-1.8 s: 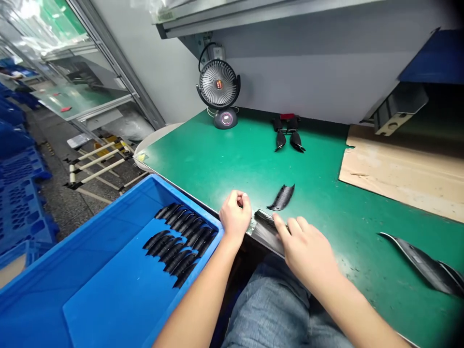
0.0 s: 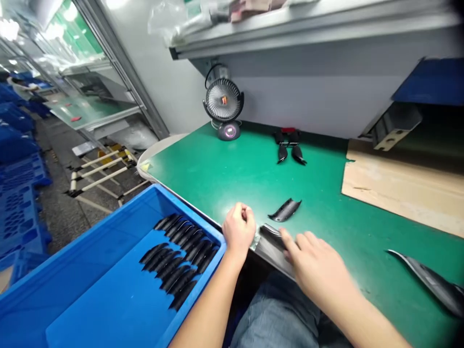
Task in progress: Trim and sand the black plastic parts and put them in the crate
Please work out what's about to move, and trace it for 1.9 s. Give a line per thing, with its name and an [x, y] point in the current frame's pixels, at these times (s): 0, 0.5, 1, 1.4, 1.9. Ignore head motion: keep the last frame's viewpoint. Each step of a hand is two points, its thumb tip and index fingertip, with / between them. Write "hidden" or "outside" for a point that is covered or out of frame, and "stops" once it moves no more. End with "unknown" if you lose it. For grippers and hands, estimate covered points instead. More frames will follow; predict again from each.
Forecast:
black curved plastic part: [273, 235] [307, 240] [278, 230] [305, 245] [359, 243]
left hand: [249, 207]/[251, 211] [250, 206]/[251, 211] [250, 206]/[252, 210] [252, 206]/[253, 209] [269, 200]/[269, 198]
right hand: [308, 259]/[295, 238] [314, 241]/[300, 228] [308, 246]/[295, 229] [311, 251]/[301, 232] [388, 269]/[379, 242]

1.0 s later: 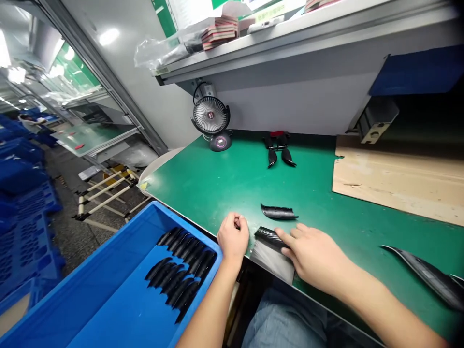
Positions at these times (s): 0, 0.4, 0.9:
black curved plastic part: [270, 239] [297, 252] [349, 245]
left hand: [242, 217]/[244, 221] [244, 217]/[245, 220] [258, 211]/[259, 208]
right hand: [300, 253]/[287, 236] [303, 258]/[292, 239] [378, 271]/[367, 242]

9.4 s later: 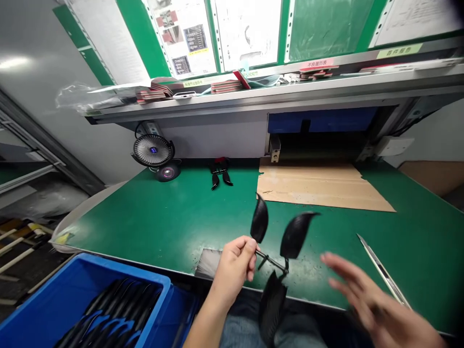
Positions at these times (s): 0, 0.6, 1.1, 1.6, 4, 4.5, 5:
black curved plastic part: [270, 309] [324, 306] [240, 219] [253, 220] hidden [232, 259] [238, 259]
black curved plastic part: [276, 302] [282, 294] [288, 288] [292, 289] hidden [278, 246] [278, 246]
black curved plastic part: [260, 219] [274, 256] [298, 243] [322, 229] stops
black curved plastic part: [297, 234] [306, 254] [315, 220] [337, 227] stops
black plastic sprue: [272, 261] [293, 270] [268, 251] [276, 253] hidden hidden hidden
utility knife: [382, 271] [382, 271] [382, 271] [382, 271] hidden [372, 253] [332, 271]
left hand: [256, 242]/[257, 256] [289, 295]/[296, 297] [251, 246]/[255, 251] [262, 250]/[264, 256] unknown
right hand: [344, 294]/[327, 263] [308, 246]/[299, 247] [314, 220]/[318, 219] [289, 297]/[273, 285] unknown

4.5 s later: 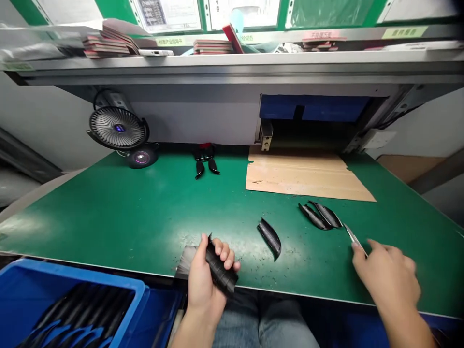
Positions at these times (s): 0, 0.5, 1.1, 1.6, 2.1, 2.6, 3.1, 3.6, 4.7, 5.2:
black curved plastic part: [220, 268] [230, 267] [219, 270] [218, 269] [221, 273] [231, 224] [226, 220] stops
black curved plastic part: [270, 238] [270, 238] [270, 238] [270, 238] [270, 238] [270, 238] [276, 286] [232, 255] [227, 265] [226, 260]
utility knife: [355, 241] [322, 261] [257, 299] [255, 292] [260, 290] [278, 263] [273, 274] [266, 291] [256, 290] [258, 283]
left hand: [210, 233]/[216, 253] [210, 229]/[220, 243] [199, 232]/[214, 250] [198, 234]/[214, 251] [203, 236]/[211, 248] [229, 202]/[229, 207] [275, 242]/[295, 267] [217, 226]/[222, 230] [209, 235]/[222, 242] [210, 236]/[221, 243]

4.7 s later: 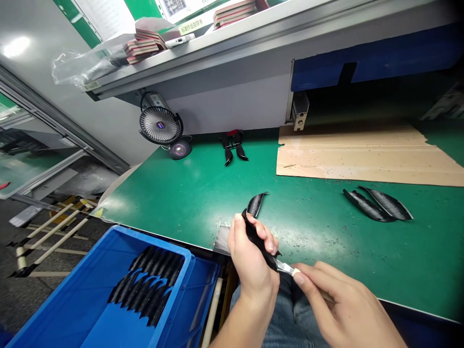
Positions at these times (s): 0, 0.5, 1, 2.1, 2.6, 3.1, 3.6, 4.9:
black curved plastic part: [260, 244] [258, 239] [268, 240] [245, 203] stops
black curved plastic part: [366, 207] [366, 207] [366, 207] [314, 263] [289, 240] [263, 245] [262, 250] [269, 242]
utility knife: [290, 271] [292, 265] [303, 252] [355, 254] [347, 265] [301, 265] [299, 270] [337, 266]
left hand: [241, 214]/[253, 222] [241, 216]/[253, 222] [248, 216]/[262, 223] [305, 216]/[322, 228] [284, 210]/[286, 217] [227, 215]/[244, 241] [221, 222]/[245, 249] [243, 210]/[250, 233]
right hand: [304, 282]/[293, 278] [303, 277]/[296, 268] [279, 255]/[281, 256] [344, 247]/[327, 247] [316, 251]/[311, 245] [308, 281]/[295, 259] [306, 284]/[290, 272] [318, 269]/[321, 254]

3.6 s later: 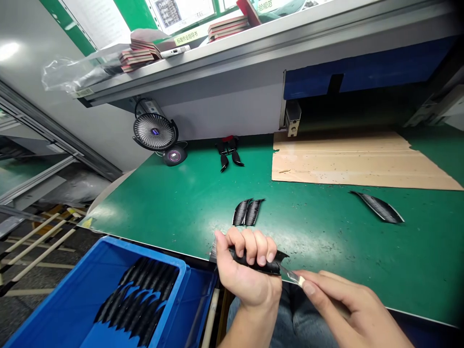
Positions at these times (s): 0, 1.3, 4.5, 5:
black curved plastic part: [260, 261] [269, 251] [264, 264] [269, 258]
utility knife: [297, 279] [335, 275] hidden hidden
left hand: [218, 233]/[242, 261] [240, 219]/[247, 243] [237, 219]/[254, 248] [245, 216]/[260, 238]
right hand: [305, 295]/[289, 282] [316, 279]/[318, 262] unknown

